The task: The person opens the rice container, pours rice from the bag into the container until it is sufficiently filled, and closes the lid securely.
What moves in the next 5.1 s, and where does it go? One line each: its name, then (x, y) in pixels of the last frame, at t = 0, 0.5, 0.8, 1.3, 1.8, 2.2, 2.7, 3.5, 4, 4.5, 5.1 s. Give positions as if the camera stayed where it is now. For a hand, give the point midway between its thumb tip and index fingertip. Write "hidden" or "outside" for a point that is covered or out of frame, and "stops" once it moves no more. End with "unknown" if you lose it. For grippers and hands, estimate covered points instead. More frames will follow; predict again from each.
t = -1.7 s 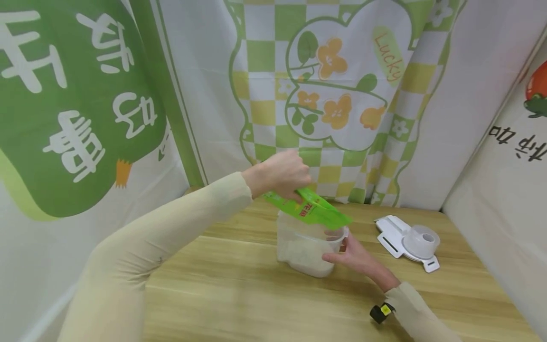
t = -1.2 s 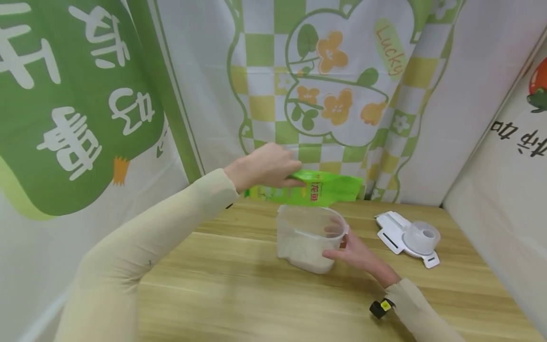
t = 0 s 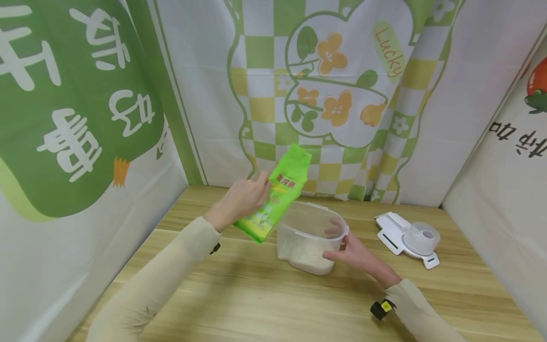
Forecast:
green rice bag: (275, 194) (254, 198) (245, 205) (237, 215) (235, 223) (235, 228) stops
left hand: (260, 185) (238, 192) (229, 199) (220, 211) (214, 220) (212, 225) (211, 220) (247, 217) (267, 223) (278, 222) (284, 221)
right hand: (317, 234) (318, 235) (317, 235) (317, 234) (318, 234) (318, 235) (320, 235) (336, 233) (357, 222) (371, 219) (387, 221)

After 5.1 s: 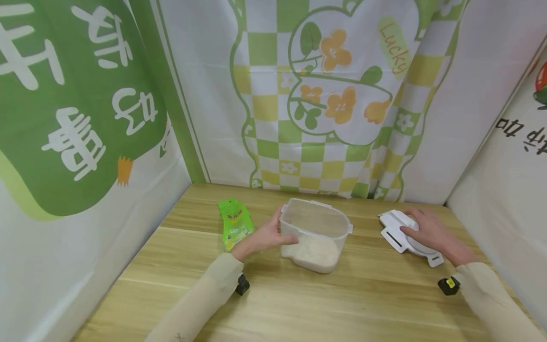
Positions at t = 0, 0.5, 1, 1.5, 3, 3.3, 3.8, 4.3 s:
white lid with measuring cup: (410, 236) (411, 235) (410, 235) (410, 231) (390, 204) (381, 201) (363, 201) (341, 204)
right hand: (391, 219) (399, 223) (402, 224) (404, 216) (397, 189) (391, 186) (375, 186) (359, 189)

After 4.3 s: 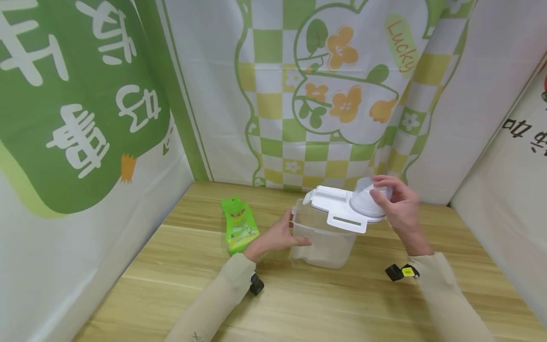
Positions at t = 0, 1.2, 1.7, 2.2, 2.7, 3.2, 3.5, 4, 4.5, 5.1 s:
white lid with measuring cup: (348, 204) (328, 210) stops
left hand: (297, 224) (301, 224) (301, 224) (299, 223) (282, 214) (286, 205) (291, 209) (298, 214) (303, 215) (306, 220)
right hand: (364, 189) (342, 196) (343, 199) (343, 202) (346, 203) (351, 214) (348, 224) (339, 228) (334, 223) (331, 222)

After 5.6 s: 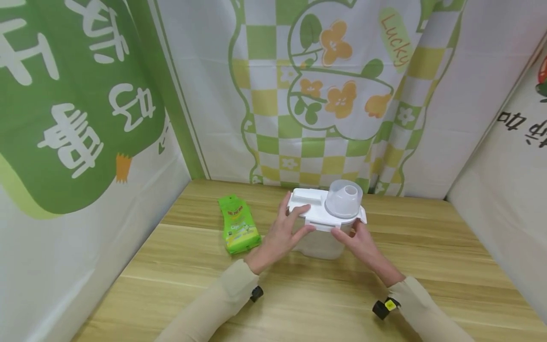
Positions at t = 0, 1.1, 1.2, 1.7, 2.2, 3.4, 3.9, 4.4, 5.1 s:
left hand: (303, 217) (304, 217) (304, 217) (304, 217) (303, 217) (298, 212) (298, 205) (291, 200) (292, 209)
right hand: (327, 218) (327, 218) (327, 218) (327, 217) (341, 214) (345, 197) (343, 202) (333, 216) (330, 219)

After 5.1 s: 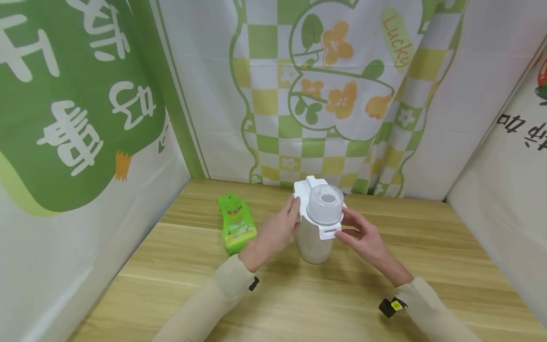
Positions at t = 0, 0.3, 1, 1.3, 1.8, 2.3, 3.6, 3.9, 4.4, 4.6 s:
clear plastic rice container: (315, 237) (316, 238) (314, 239) (315, 239) (315, 239) (315, 238) (314, 246) (318, 252) (318, 250) (317, 245)
white lid with measuring cup: (320, 204) (319, 205) (318, 205) (318, 205) (318, 204) (318, 204) (321, 211) (327, 216) (326, 215) (325, 211)
left hand: (292, 209) (305, 218) (305, 217) (306, 218) (305, 218) (305, 218) (304, 227) (306, 230) (301, 227) (298, 221)
right hand: (330, 220) (328, 222) (325, 224) (324, 224) (325, 224) (325, 225) (335, 206) (335, 197) (333, 203) (335, 203)

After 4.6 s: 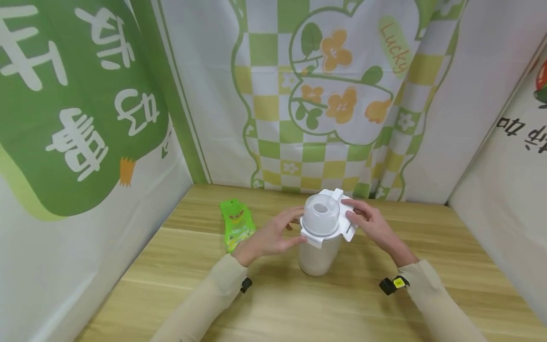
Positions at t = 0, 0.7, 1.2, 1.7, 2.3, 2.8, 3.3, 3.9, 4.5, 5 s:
left hand: (299, 224) (287, 210) (285, 209) (282, 206) (292, 212) (297, 214) stops
right hand: (336, 207) (337, 213) (335, 218) (334, 223) stops

